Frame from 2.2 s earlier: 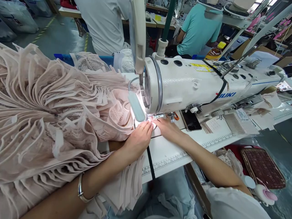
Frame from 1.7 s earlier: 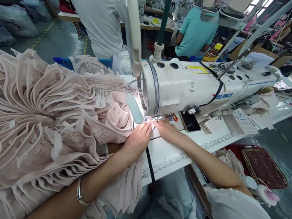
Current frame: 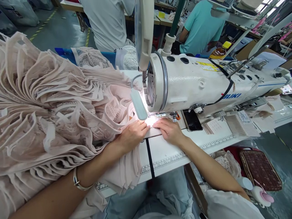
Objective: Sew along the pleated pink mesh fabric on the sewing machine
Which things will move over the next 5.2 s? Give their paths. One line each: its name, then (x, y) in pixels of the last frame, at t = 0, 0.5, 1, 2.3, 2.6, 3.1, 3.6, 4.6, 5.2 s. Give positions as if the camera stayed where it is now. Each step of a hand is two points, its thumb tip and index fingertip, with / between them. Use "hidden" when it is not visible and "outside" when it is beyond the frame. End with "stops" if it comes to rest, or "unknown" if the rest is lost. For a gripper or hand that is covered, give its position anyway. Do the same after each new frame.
pink lace mesh garment piece: (118, 116) (117, 114) (117, 114) (116, 111) (113, 110) (114, 109) (113, 108) (113, 108) (111, 101)
left hand: (147, 127)/(147, 130) (143, 129)/(147, 128) (141, 128)/(146, 127) (141, 120)/(144, 119) (145, 120)/(145, 122) (145, 121)/(147, 121) (145, 120)/(148, 118) (145, 120)/(147, 120) (136, 116)/(138, 118)
right hand: (161, 125)/(152, 127) (160, 128)/(151, 132) (161, 128)/(150, 127) (161, 124)/(151, 119) (161, 123)/(154, 123) (164, 125)/(151, 120) (160, 124)/(151, 117) (161, 123)/(151, 119) (162, 120)/(156, 118)

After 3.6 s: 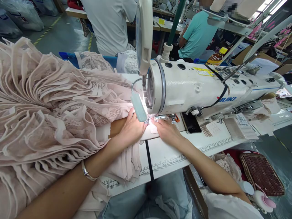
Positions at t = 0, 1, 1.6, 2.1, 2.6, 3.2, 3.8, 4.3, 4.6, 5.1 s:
pink lace mesh garment piece: (114, 110) (113, 110) (112, 103) (116, 96) (116, 96) hidden hidden hidden hidden hidden
pink lace mesh garment piece: hidden hidden hidden (94, 122) (104, 124) stops
small pale printed fabric label: hidden hidden hidden hidden (220, 129) (212, 130) (170, 135) (163, 126) stops
left hand: (145, 122)/(148, 120) (145, 122)/(146, 122) (135, 118)/(138, 120) (123, 167)/(131, 165) (135, 172)/(145, 162) (142, 138)/(139, 141) (130, 142)/(142, 135) (134, 133)/(135, 136) (136, 130)/(137, 138) (144, 141)/(145, 133)
right hand: (160, 126)/(150, 120) (160, 126)/(151, 121) (161, 122)/(155, 120) (120, 154)/(116, 142) (152, 135)/(157, 130) (206, 127)/(211, 128) (177, 127)/(172, 125) (151, 137)/(146, 135) (144, 143)/(149, 138) (151, 142)/(150, 143)

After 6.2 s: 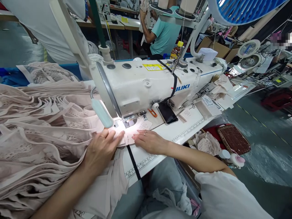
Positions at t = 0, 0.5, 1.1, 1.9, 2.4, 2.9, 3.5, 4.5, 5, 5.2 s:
pink lace mesh garment piece: (71, 137) (73, 139) (74, 141) (78, 138) (82, 138) (85, 139) (83, 141) (83, 137) stops
small pale printed fabric label: (141, 126) (137, 126) (134, 130) (135, 128) (130, 131) (132, 131) (131, 133) (133, 131) stops
left hand: (115, 139)/(123, 132) (120, 138)/(126, 130) (131, 145)/(138, 135) (122, 141)/(129, 132) (116, 138)/(125, 127) (127, 142)/(133, 131) (127, 138)/(131, 135) (129, 135)/(132, 128) stops
right hand: (136, 141)/(134, 142) (145, 129)/(143, 131) (143, 125)/(142, 128) (141, 126)/(144, 129) (132, 124)/(135, 128) (133, 124)/(134, 128) (136, 127)/(129, 127) (138, 124)/(128, 124) stops

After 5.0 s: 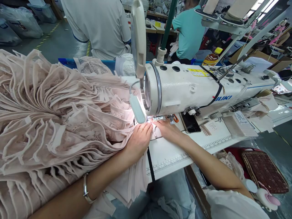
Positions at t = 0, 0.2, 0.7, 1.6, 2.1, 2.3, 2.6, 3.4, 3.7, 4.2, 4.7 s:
small pale printed fabric label: (155, 130) (155, 130) (150, 125) (152, 128) stops
left hand: (148, 132)/(153, 126) (148, 132)/(152, 126) (142, 129)/(145, 130) (144, 130)/(150, 131) (145, 132)/(150, 130) (146, 133)/(147, 133) (148, 132)/(147, 134) (146, 131)/(145, 133) (147, 132)/(147, 134) (141, 131)/(148, 130) (143, 128)/(147, 126)
right hand: (157, 125)/(149, 124) (157, 126)/(150, 125) (161, 127)/(151, 125) (159, 126)/(150, 126) (157, 127)/(150, 128) (157, 127)/(150, 128) (159, 128)/(151, 129) (160, 127)/(152, 128) (160, 130)/(151, 133) (158, 130)/(150, 132) (159, 129)/(150, 128)

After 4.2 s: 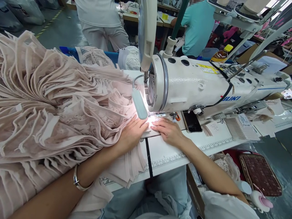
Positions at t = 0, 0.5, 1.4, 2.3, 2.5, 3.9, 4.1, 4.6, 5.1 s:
pink lace mesh garment piece: (110, 116) (111, 114) (109, 115) (110, 109) (111, 107) (110, 106) (110, 106) (109, 100) (109, 100)
pink lace mesh garment piece: hidden hidden hidden hidden hidden (101, 133) (101, 133) (96, 129) (95, 129)
left hand: (142, 127)/(149, 126) (144, 125)/(148, 122) (143, 124)/(142, 130) (137, 119)/(139, 120) (136, 121)/(138, 123) (140, 127)/(141, 130) (139, 128)/(142, 130) (141, 129)/(144, 130) (137, 129)/(146, 123)
right hand: (159, 127)/(150, 129) (160, 126)/(150, 125) (160, 124)/(150, 120) (163, 125)/(152, 119) (162, 125)/(151, 119) (156, 123)/(151, 119) (158, 122)/(153, 121) (170, 125)/(169, 122) (221, 128)/(218, 130)

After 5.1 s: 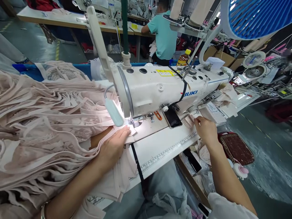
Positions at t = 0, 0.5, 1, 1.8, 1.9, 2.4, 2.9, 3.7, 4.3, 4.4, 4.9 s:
pink lace mesh garment piece: (71, 149) (78, 154) (79, 152) (80, 153) (80, 153) (82, 153) (82, 153) (86, 142) (88, 139) stops
small pale printed fabric label: (195, 116) (144, 126) (136, 133) (138, 130) (137, 132) (136, 133) (136, 133) (139, 135) stops
left hand: (121, 138)/(130, 129) (128, 145)/(135, 136) (128, 140)/(133, 132) (128, 139)/(134, 132) (129, 138)/(135, 132) (130, 141)/(138, 133) (131, 142)/(137, 133) (135, 138)/(140, 131) (133, 137)/(139, 129) (134, 136)/(138, 129) (132, 135)/(136, 128)
right hand: (196, 119)/(195, 121) (150, 129)/(145, 127) (143, 130)/(144, 133) (146, 130)/(147, 133) (145, 131)/(146, 134) (138, 126)/(140, 129) (137, 126)/(139, 130) (143, 128)/(135, 126) stops

